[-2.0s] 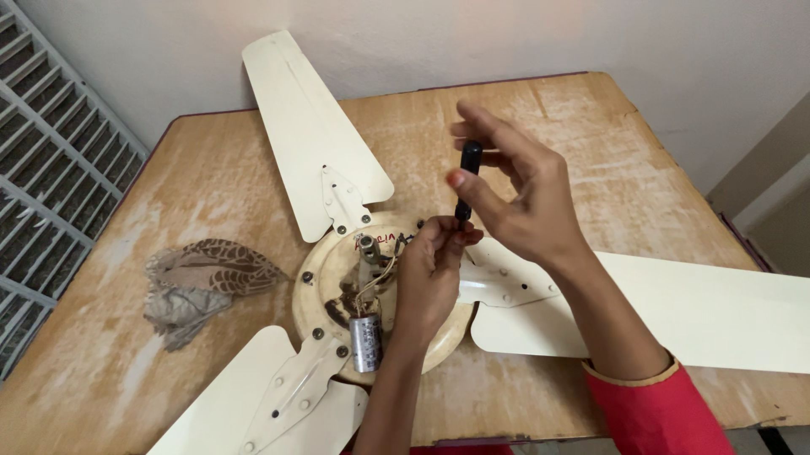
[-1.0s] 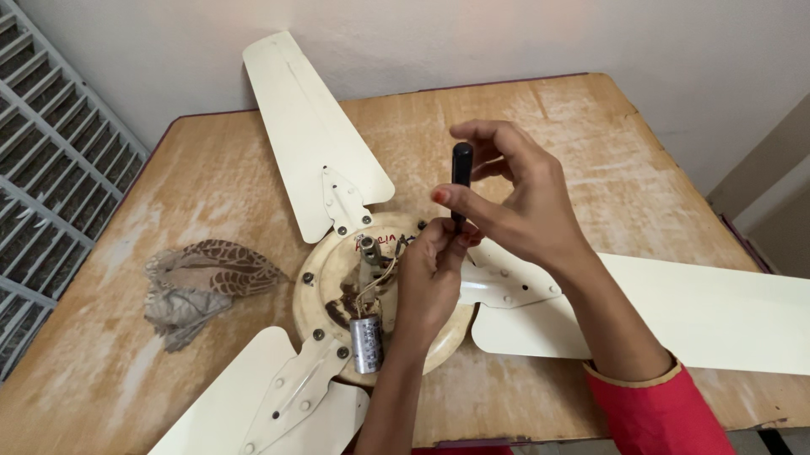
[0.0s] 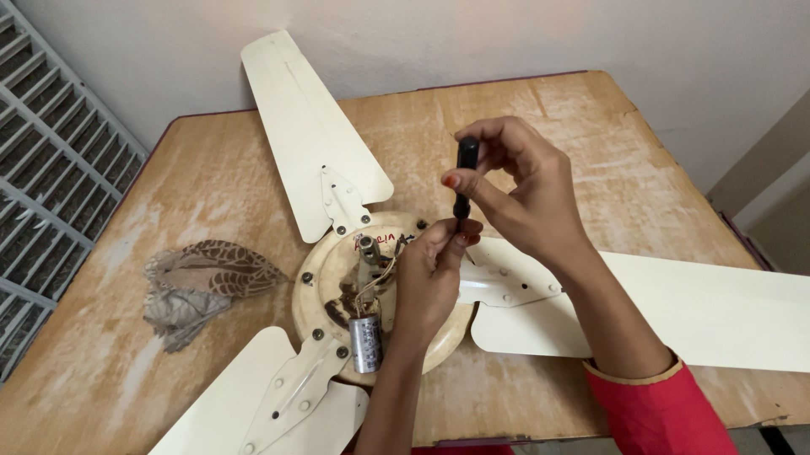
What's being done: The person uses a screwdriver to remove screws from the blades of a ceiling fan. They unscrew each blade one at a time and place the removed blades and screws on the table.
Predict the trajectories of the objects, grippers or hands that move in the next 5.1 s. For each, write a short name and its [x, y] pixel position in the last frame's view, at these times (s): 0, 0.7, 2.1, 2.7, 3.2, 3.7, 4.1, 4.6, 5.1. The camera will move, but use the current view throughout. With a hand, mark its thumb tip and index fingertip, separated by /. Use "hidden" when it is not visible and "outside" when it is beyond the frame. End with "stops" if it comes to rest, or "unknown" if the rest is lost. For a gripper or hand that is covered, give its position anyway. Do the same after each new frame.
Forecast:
black-handled screwdriver: [462, 201] [461, 204] [420, 211] [412, 211] [412, 207] [422, 207] [425, 204] [428, 204] [412, 206]
cream fan blade: [671, 311] [671, 311] [671, 311] [671, 311] [671, 311] [671, 311] [671, 311] [723, 319] [707, 279]
small dark metal screw: hidden hidden [460, 263] [460, 264] hidden hidden hidden [543, 201] [543, 201]
left hand: [464, 232]/[478, 227] [461, 233]/[475, 229] [453, 233]/[465, 231] [449, 227]/[462, 226] [447, 226]/[459, 227] [454, 228]/[464, 226] stops
right hand: [448, 174]/[456, 137] [461, 176]/[458, 118] [468, 276]/[464, 258] [465, 273]/[472, 261] [479, 263]/[475, 248] [552, 220]/[559, 213] [538, 225]/[551, 216] [568, 255]/[591, 258] [629, 191]/[639, 221]

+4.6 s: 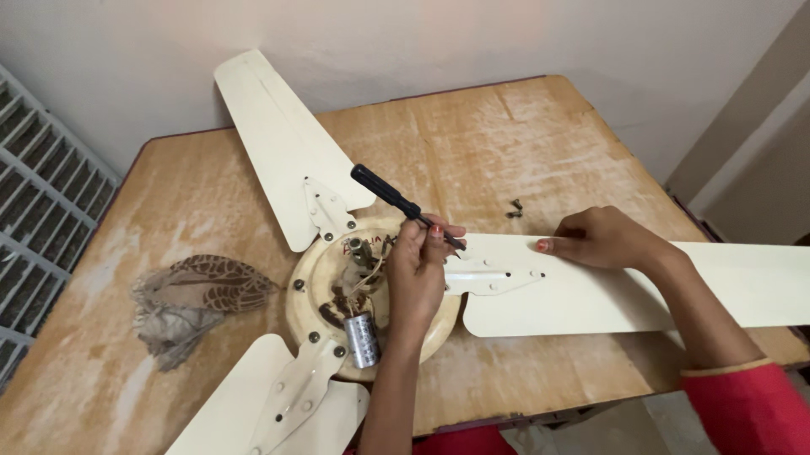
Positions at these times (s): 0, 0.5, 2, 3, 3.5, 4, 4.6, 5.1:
black-handled screwdriver: [408, 207] [392, 209] [427, 204] [431, 202] [414, 195] [415, 155] [429, 164] [435, 174]
cream fan blade: [658, 286] [649, 256] [642, 262] [609, 252] stops
left hand: [436, 228]/[444, 227] [431, 223]/[441, 225] [453, 227]/[463, 229] [454, 223]/[464, 227] [434, 218]/[444, 218] [412, 280]/[419, 265] [366, 318]/[331, 277] [378, 340]/[319, 296]
right hand: [541, 248]/[563, 251] [590, 186]/[602, 214] [555, 203]/[609, 183] [495, 222]/[529, 167] [423, 177]/[411, 187] [412, 163]/[407, 154] [419, 165]/[422, 172] [421, 174]/[431, 170]

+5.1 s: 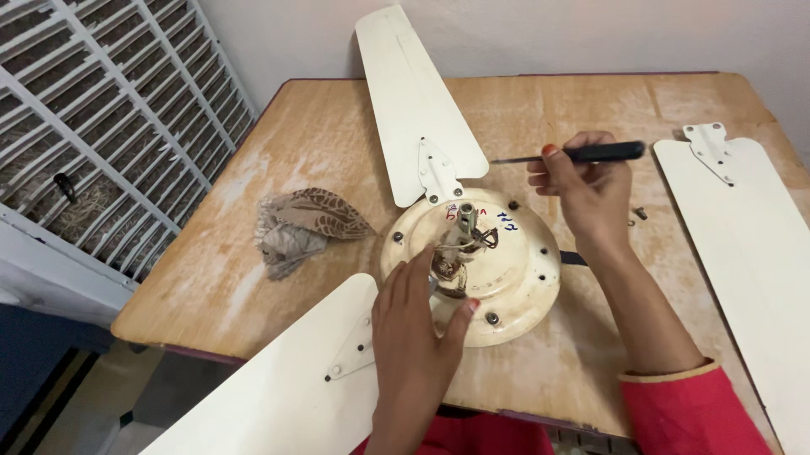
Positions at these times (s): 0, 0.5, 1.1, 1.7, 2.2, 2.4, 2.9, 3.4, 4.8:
black-handled screwdriver: [570, 155] [533, 195] [527, 202] [541, 233] [614, 201] [614, 197] [625, 201] [655, 198] [530, 178]
cream ceiling fan body with blades: [470, 267] [473, 266] [469, 276] [463, 297] [456, 299] [455, 307] [448, 300] [439, 300] [438, 288]
small dark metal screw: [433, 198] [436, 199] [437, 205] [463, 217] [471, 221] [478, 230] [483, 230] stops
left hand: [472, 308]/[425, 251] [503, 260]/[451, 209] [492, 264]/[447, 229] [464, 274]/[436, 238] [449, 275]/[428, 242] [447, 280]/[430, 243] [429, 277]/[423, 235] [380, 254]/[407, 190] [478, 226]/[499, 215]
right hand: [555, 153]/[566, 151] [511, 195]/[517, 190] [512, 214]/[514, 199] [529, 252]/[532, 236] [580, 192]/[603, 189] [578, 191]/[611, 184] [575, 211]/[614, 198] [607, 198]/[644, 192] [523, 187]/[520, 175]

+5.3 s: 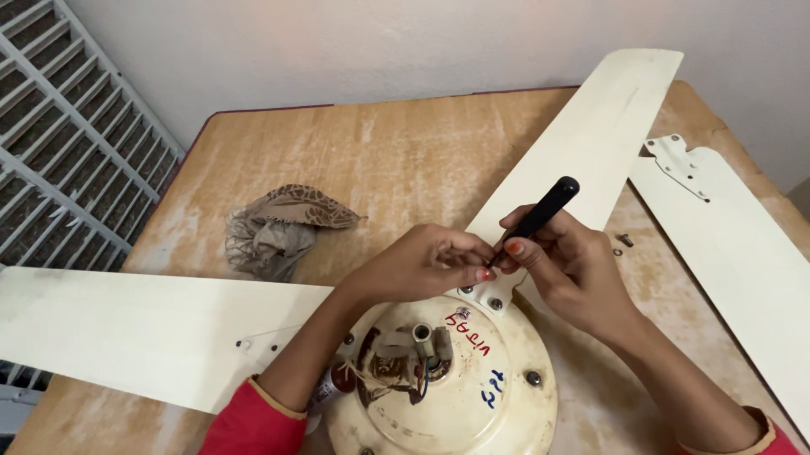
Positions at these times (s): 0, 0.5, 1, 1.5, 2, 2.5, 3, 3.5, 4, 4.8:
black-handled screwdriver: [519, 234] [508, 215] [504, 223] [505, 229] [505, 228] [497, 230] [492, 238] [493, 228] [488, 240] [491, 229]
left hand: [487, 279]/[497, 268] [489, 266]/[496, 253] [483, 272]/[491, 261] [458, 297]/[486, 257] [472, 290]/[493, 265] [485, 286]/[496, 277] [483, 280]/[494, 279] [484, 275]/[492, 274] [478, 278]/[494, 275] [485, 279]/[491, 269]
right hand: [515, 244]/[506, 225] [510, 226]/[500, 208] [505, 236]/[493, 218] [505, 242]/[493, 225] [504, 242]/[494, 229] [500, 246]/[487, 237] [491, 255]/[479, 254] [488, 239]/[474, 231] [505, 237]/[471, 207] [495, 222]/[479, 185]

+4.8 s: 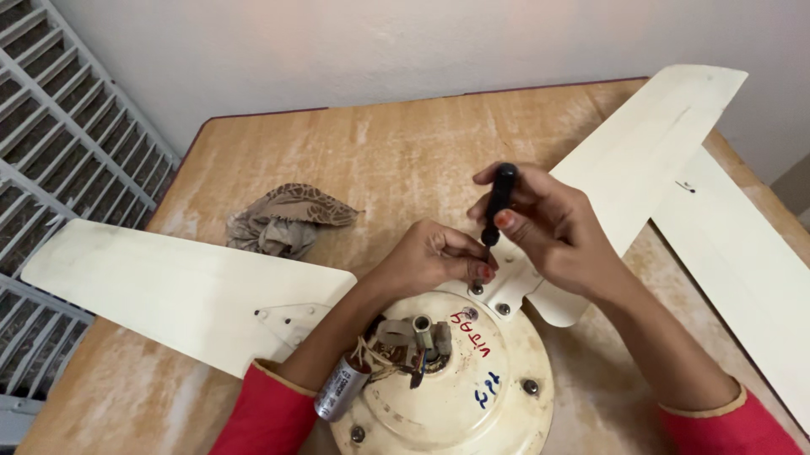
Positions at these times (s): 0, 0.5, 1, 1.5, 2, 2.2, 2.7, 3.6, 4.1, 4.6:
left hand: [487, 277]/[493, 268] [486, 269]/[499, 263] [479, 264]/[495, 258] [479, 261]/[491, 255] [477, 265]/[489, 258] [478, 263]/[488, 254] [482, 262]/[484, 255] [474, 263]/[483, 255] [478, 257]/[491, 246] [475, 256]/[486, 245]
right hand: [497, 219]/[481, 183] [501, 210]/[487, 183] [499, 211]/[495, 170] [488, 207]/[490, 156] [480, 214]/[490, 160] [494, 208]/[497, 154] [486, 205]/[500, 147] [491, 210]/[497, 153] [493, 210]/[504, 162] [479, 218]/[491, 172]

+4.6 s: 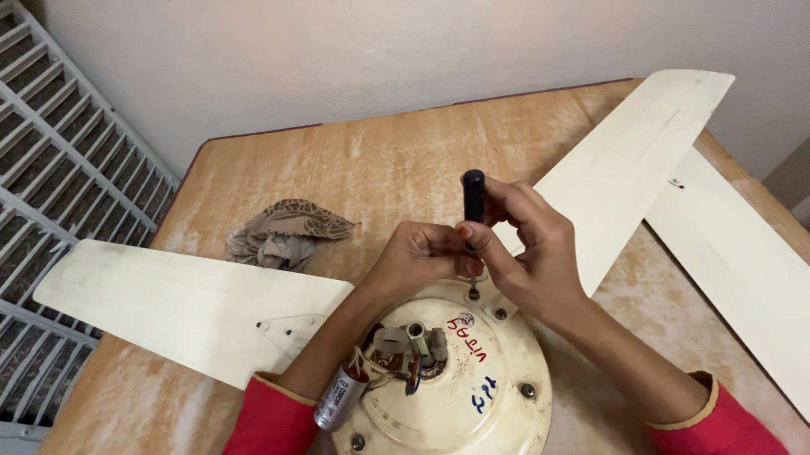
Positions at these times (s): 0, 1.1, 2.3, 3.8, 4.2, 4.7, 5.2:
right hand: [466, 226]/[475, 182] [481, 218]/[480, 172] [459, 236]/[469, 179] [468, 233]/[468, 181] [469, 232]/[463, 195] stops

